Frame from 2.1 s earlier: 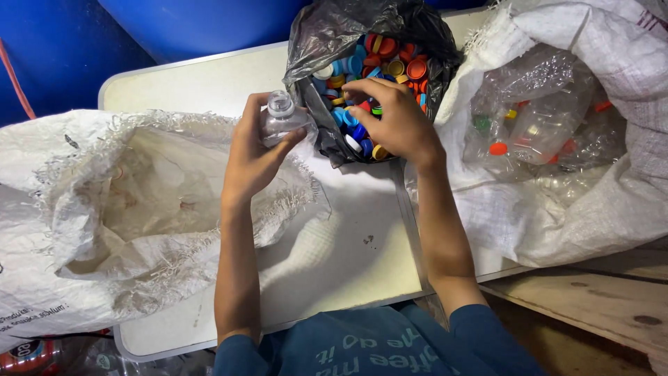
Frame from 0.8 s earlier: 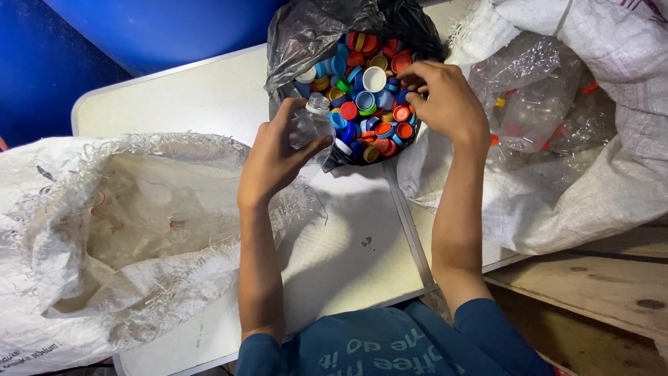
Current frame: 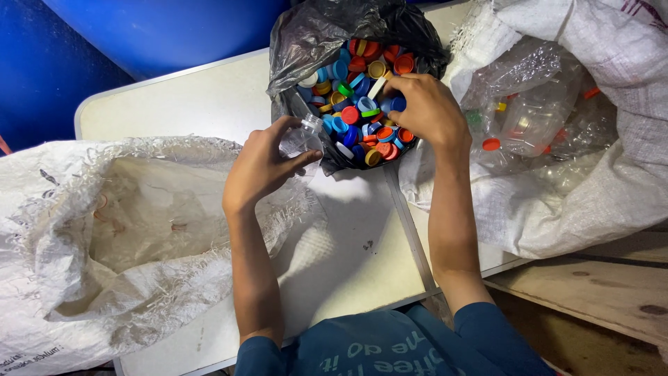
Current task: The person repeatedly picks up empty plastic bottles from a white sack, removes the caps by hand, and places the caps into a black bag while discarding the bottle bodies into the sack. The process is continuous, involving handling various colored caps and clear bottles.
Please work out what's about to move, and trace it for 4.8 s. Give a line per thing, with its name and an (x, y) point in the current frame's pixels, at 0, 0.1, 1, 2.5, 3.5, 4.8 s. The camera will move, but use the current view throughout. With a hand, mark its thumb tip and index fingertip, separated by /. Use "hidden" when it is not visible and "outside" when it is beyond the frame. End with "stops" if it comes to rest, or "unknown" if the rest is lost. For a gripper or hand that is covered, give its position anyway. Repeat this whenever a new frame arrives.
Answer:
clear plastic bottle: (300, 141) (299, 141) (314, 144) (289, 129) (290, 128) (298, 137)
blue bottle cap: (397, 104) (395, 105) (351, 126) (287, 248) hidden hidden
left hand: (323, 157)/(302, 126) (324, 158)/(302, 125) (335, 161)/(322, 122) (309, 144)/(291, 115) (313, 139)/(292, 110) (320, 157)/(311, 112)
right hand: (391, 114)/(388, 94) (391, 117)/(389, 93) (352, 143)/(343, 116) (329, 228)/(323, 210) (347, 109)/(345, 86) (334, 128)/(321, 102)

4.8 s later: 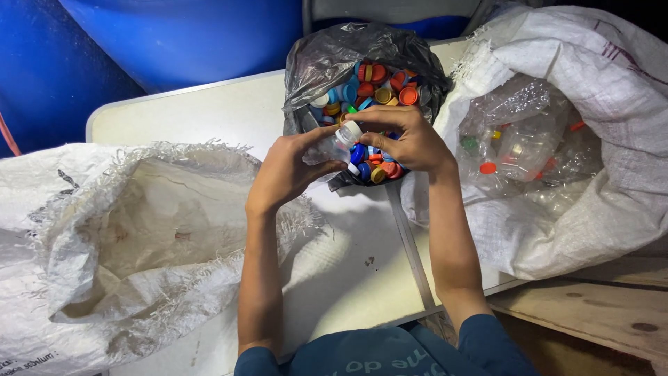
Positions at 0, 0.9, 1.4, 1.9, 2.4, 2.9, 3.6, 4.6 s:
clear plastic bottle: (326, 149) (327, 164) (331, 167) (333, 168) (345, 166) (345, 167) (340, 174) (349, 161)
white cap with blue logo: (350, 132) (351, 153) (360, 157) (354, 159) (366, 149) (364, 156) (364, 161) hidden
left hand: (346, 169)/(339, 127) (343, 182)/(339, 145) (350, 185)/(343, 149) (350, 185)/(346, 150) (361, 188)/(357, 147) (359, 187)/(354, 148) (356, 196)/(351, 152) (362, 178)/(354, 138)
right hand: (360, 142)/(349, 118) (344, 143)/(365, 144) (360, 170)/(347, 147) (347, 148)/(356, 139) (365, 160)/(368, 143) (355, 143)/(377, 151) (363, 164)/(374, 151) (354, 132)/(378, 151)

